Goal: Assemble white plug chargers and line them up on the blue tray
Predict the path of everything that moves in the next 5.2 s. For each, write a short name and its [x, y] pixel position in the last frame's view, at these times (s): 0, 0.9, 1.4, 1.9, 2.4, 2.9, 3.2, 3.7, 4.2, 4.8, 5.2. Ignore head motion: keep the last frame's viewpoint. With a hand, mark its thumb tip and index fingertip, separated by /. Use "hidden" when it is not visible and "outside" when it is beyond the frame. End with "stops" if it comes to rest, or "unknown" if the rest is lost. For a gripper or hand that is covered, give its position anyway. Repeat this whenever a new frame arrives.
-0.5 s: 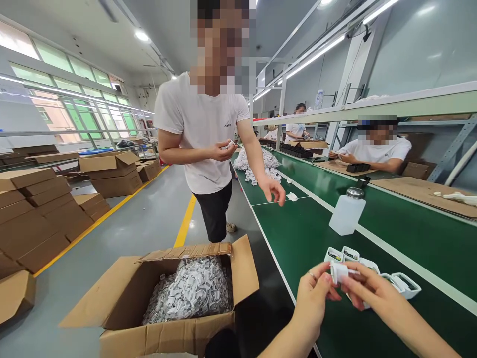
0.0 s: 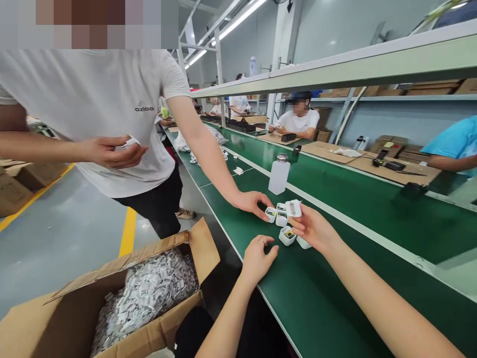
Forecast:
white plug cap with prongs: [294, 209] [324, 194] [350, 200] [367, 213] [359, 211] [358, 210] [386, 184] [308, 223] [311, 232] [304, 232] [294, 238]
left hand: [276, 246]/[276, 241] [274, 245]/[274, 242] [274, 245]/[273, 242] [276, 246]/[273, 241] [292, 243]/[288, 230] [288, 241]/[287, 227] [288, 242]/[286, 227] [287, 239]/[285, 225] [287, 239]/[285, 225] [291, 243]/[290, 228] [292, 246]/[294, 231]
right hand: [296, 203]/[298, 213] [324, 201]/[318, 196] [340, 201]/[345, 203] [355, 212]/[361, 211] [352, 211]/[355, 212] [352, 211]/[353, 212] [370, 191]/[373, 190] [311, 221]/[309, 216] [310, 223]/[307, 223] [302, 236]/[298, 228] [297, 241]/[288, 235]

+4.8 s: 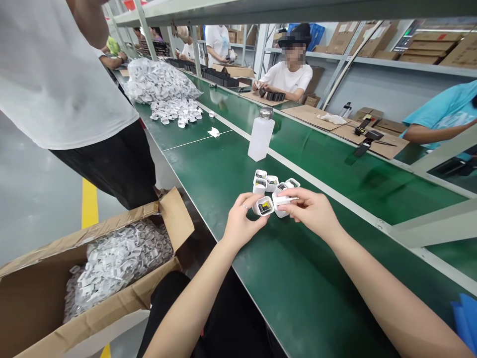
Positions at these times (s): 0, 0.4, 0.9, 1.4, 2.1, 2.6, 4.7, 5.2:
white plug cap with prongs: [282, 201] [269, 208] [268, 213] [265, 214] [264, 214] [263, 215] hidden hidden
white charger housing with yellow component: [264, 207] [261, 211] [263, 218] [261, 218] [259, 219] [260, 219] stops
left hand: [265, 213]/[266, 196] [266, 216]/[271, 200] [270, 225]/[269, 210] [269, 226]/[268, 211] stops
right hand: [278, 205]/[276, 197] [272, 211]/[263, 204] [268, 214]/[265, 214] [269, 211]/[271, 217] [269, 214]/[270, 216] [271, 215]/[272, 217] unknown

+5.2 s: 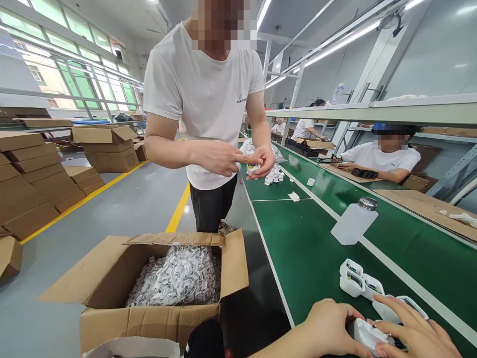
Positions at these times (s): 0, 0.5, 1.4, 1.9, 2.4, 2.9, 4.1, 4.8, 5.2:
white plug cap with prongs: hidden [372, 335] [367, 334] [367, 332] [367, 332] [369, 332] [374, 341] [407, 333] [416, 334]
white charger housing with yellow component: [358, 338] [360, 339] [357, 335] [358, 335] [358, 336] [360, 337] [363, 343] [348, 334] [348, 332]
left hand: outside/[366, 323] outside/[366, 322] outside/[366, 323] outside/[366, 324] outside/[363, 319] outside/[366, 322] outside/[365, 323] [351, 347]/[343, 313] [350, 345]/[343, 315]

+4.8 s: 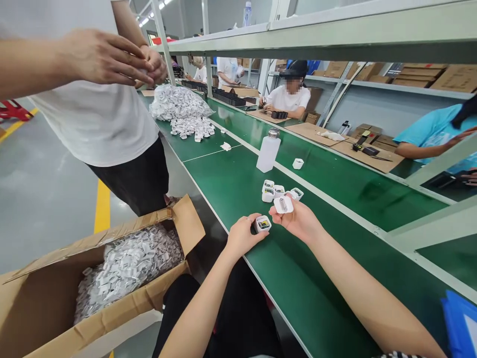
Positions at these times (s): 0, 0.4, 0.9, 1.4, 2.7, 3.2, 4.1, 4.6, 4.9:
white plug cap with prongs: [283, 205] [286, 202] [294, 198] [296, 196] [290, 212] [273, 197] [240, 211] [249, 220] [251, 220]
white charger housing: [298, 163] [298, 163] [298, 163] [298, 163] [298, 163] [298, 163] [308, 206] stops
left hand: [265, 231]/[261, 215] [264, 230]/[261, 216] [265, 230]/[261, 216] [265, 231]/[259, 211] [278, 231]/[283, 204] [274, 202]/[264, 198] [242, 214]/[236, 202] [245, 226]/[240, 210] [251, 229]/[242, 209]
right hand: [286, 192]/[277, 203] [284, 200]/[284, 199] [294, 202]/[292, 196] [300, 197]/[292, 190] [286, 210]/[290, 207] [322, 188]/[321, 180] [303, 211]/[302, 192] [263, 222]/[251, 209] [254, 227]/[248, 222]

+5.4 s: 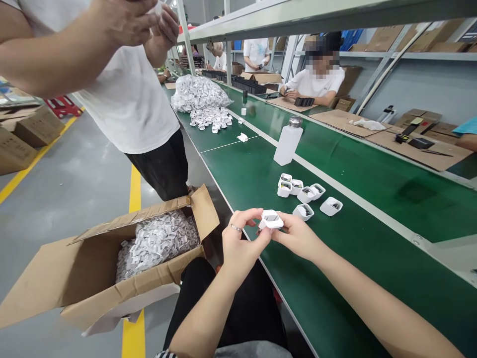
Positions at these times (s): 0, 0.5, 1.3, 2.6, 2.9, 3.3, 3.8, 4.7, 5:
white plug cap with prongs: [271, 220] [254, 186] [247, 198] [287, 208] [277, 215] stops
left hand: [266, 225]/[262, 209] [247, 190]/[245, 178] [238, 199]/[233, 197] [281, 227]/[275, 208] [281, 226]/[276, 208] [281, 225]/[277, 210] [280, 225]/[272, 205] [281, 227]/[274, 210] [281, 227]/[276, 211]
right hand: [263, 228]/[258, 229] [246, 196]/[235, 189] [236, 203]/[234, 211] [287, 211]/[284, 208] [279, 215]/[274, 214] [280, 217]/[273, 212] [280, 219]/[274, 217] stops

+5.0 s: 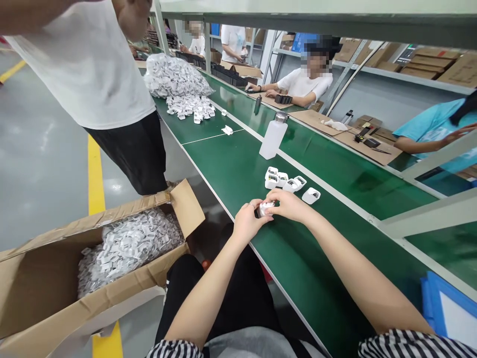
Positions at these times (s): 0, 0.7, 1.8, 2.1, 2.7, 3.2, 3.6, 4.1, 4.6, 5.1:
white plug cap with prongs: [266, 207] [278, 204] [289, 214] [294, 218] [299, 223] [273, 202] [264, 210] [261, 211] stops
white charger housing with yellow component: [262, 212] [268, 214] [259, 232] [261, 238] [261, 236] [262, 215] [259, 216] stops
left hand: [272, 217]/[266, 203] [273, 221]/[266, 209] [271, 243]/[271, 216] [271, 249]/[274, 217] [274, 248]/[268, 210] [267, 222]/[263, 207] [268, 223]/[262, 202] [268, 222]/[262, 204] [265, 220]/[262, 206] [265, 222]/[258, 201]
right hand: [267, 211]/[265, 209] [276, 207]/[274, 204] [296, 207]/[282, 208] [298, 215]/[288, 212] [296, 228]/[296, 218] [273, 205]/[270, 201] [266, 212]/[259, 209] [264, 212]/[259, 210] [267, 211]/[262, 209] [271, 214]/[267, 212]

